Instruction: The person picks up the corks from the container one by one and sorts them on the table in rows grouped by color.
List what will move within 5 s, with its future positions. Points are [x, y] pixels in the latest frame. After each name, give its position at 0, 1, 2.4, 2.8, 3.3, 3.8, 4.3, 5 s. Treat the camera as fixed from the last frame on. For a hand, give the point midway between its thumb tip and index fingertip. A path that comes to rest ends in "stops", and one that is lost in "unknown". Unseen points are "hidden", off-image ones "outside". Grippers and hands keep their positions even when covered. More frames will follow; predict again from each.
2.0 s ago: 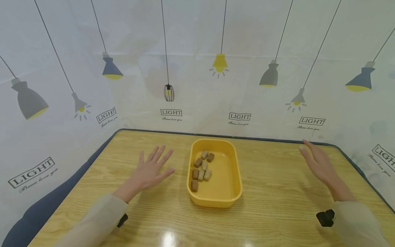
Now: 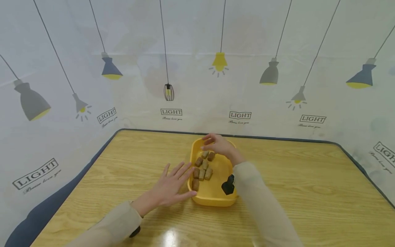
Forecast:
light tan cork: [205, 164] [205, 164] [204, 166] [204, 165] [206, 155] [222, 143] [245, 149] [255, 158]
right hand: [202, 143] [206, 159] [204, 164] [204, 163] [207, 154] [221, 143] [241, 149] [252, 155]

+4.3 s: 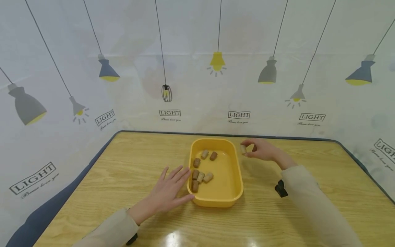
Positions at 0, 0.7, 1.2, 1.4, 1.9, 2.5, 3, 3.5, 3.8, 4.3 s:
light tan cork: [244, 149] [254, 157] stops
right hand: [241, 149] [252, 155] [251, 154] [251, 154] [252, 152] [234, 132] [214, 131] [204, 138] [204, 143] [203, 148]

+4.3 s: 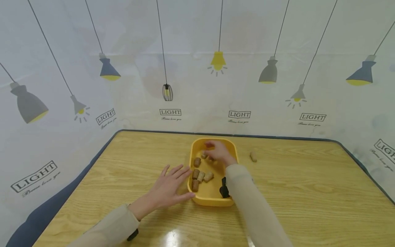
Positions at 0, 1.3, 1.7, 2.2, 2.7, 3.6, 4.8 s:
light tan cork: [204, 154] [207, 150] [209, 147] [215, 144] [229, 144] [253, 154] [264, 157]
right hand: [204, 147] [206, 150] [208, 146] [213, 143] [227, 144] [250, 152] [261, 154]

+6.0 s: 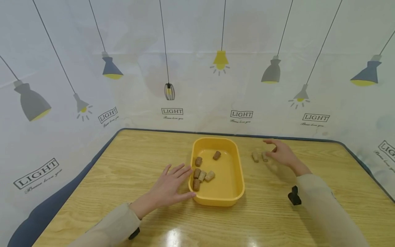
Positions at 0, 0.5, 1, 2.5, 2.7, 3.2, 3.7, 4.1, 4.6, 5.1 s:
light tan cork: [210, 176] [210, 176] [210, 176] [210, 176] [210, 176] [209, 177] [208, 165] [208, 154] [217, 154] [234, 150]
right hand: [261, 145] [242, 139] [221, 144] [211, 168] [212, 170] [212, 171] [211, 158] [211, 149] [217, 146] [233, 144]

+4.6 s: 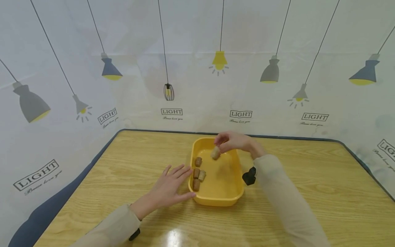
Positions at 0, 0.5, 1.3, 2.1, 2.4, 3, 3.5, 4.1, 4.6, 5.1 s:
light tan cork: [216, 154] [233, 150] [266, 158] [278, 158] [280, 158] [277, 159] [276, 157] stops
right hand: [217, 146] [232, 144] [262, 151] [272, 153] [275, 152] [273, 151] [272, 150] [271, 150] [273, 147] [263, 139]

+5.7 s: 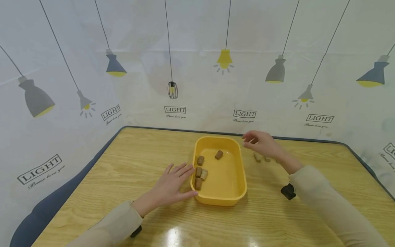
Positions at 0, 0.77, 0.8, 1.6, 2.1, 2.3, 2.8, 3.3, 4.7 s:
light tan cork: [204, 175] [204, 175] [204, 175] [204, 175] [204, 175] [204, 175] [204, 174] [204, 173] [223, 148]
right hand: [240, 141] [207, 140] [206, 140] [201, 157] [207, 167] [206, 169] [204, 171] [205, 171] [221, 147]

